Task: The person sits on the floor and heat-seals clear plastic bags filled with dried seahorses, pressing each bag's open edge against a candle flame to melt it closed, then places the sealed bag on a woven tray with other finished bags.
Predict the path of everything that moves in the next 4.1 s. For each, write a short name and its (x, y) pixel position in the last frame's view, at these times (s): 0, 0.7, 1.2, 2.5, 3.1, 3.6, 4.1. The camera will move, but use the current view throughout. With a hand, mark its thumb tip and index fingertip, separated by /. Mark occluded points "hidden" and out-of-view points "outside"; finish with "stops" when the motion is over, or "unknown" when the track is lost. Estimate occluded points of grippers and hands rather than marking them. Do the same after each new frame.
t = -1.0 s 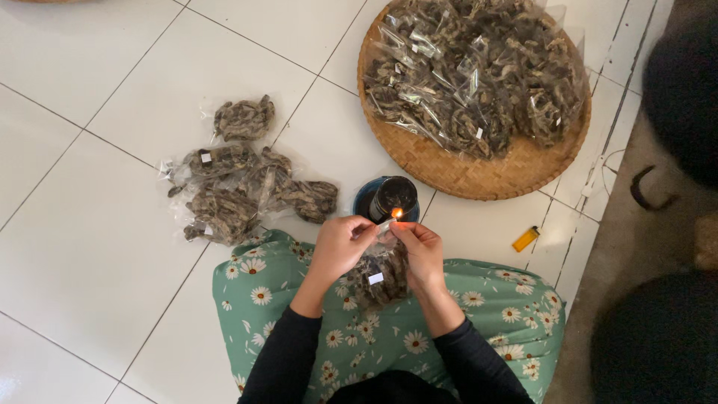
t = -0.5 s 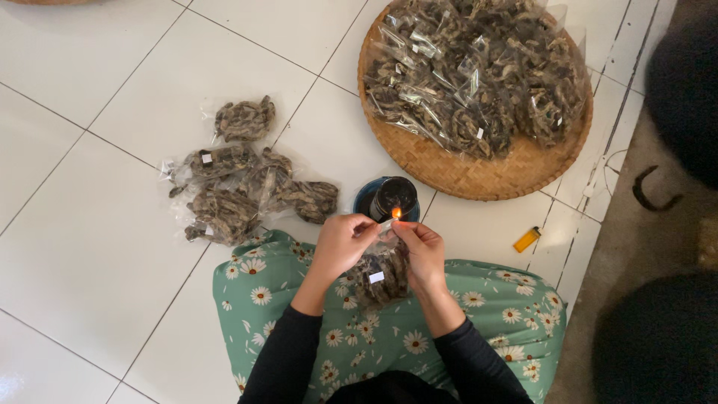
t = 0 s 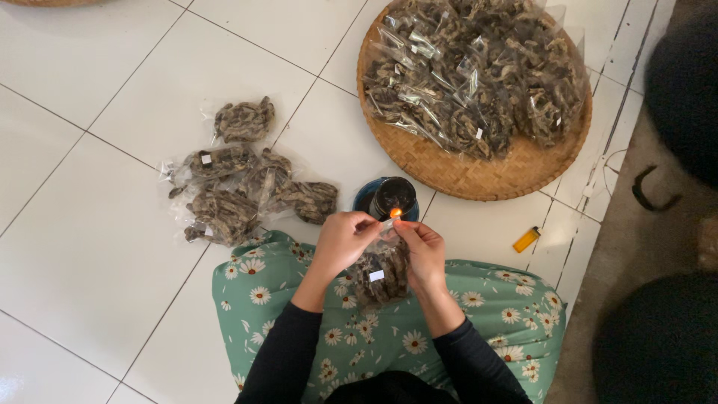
right hand: (400, 224)/(395, 225) (404, 224)/(399, 224) (407, 224)/(401, 225) (403, 222)/(399, 222) (409, 220)/(405, 220) stops

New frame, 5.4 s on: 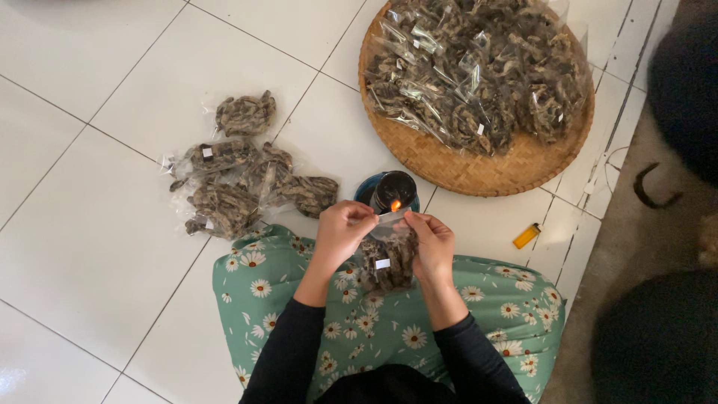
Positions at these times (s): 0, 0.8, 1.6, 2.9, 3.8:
clear plastic bag of dried seahorses: (387, 257) (393, 254) (396, 252) (404, 250) (409, 249)
right hand: (412, 215)/(408, 216) (421, 213)/(417, 214) (424, 213)/(420, 215) (434, 212)/(430, 213) (441, 210)/(437, 212)

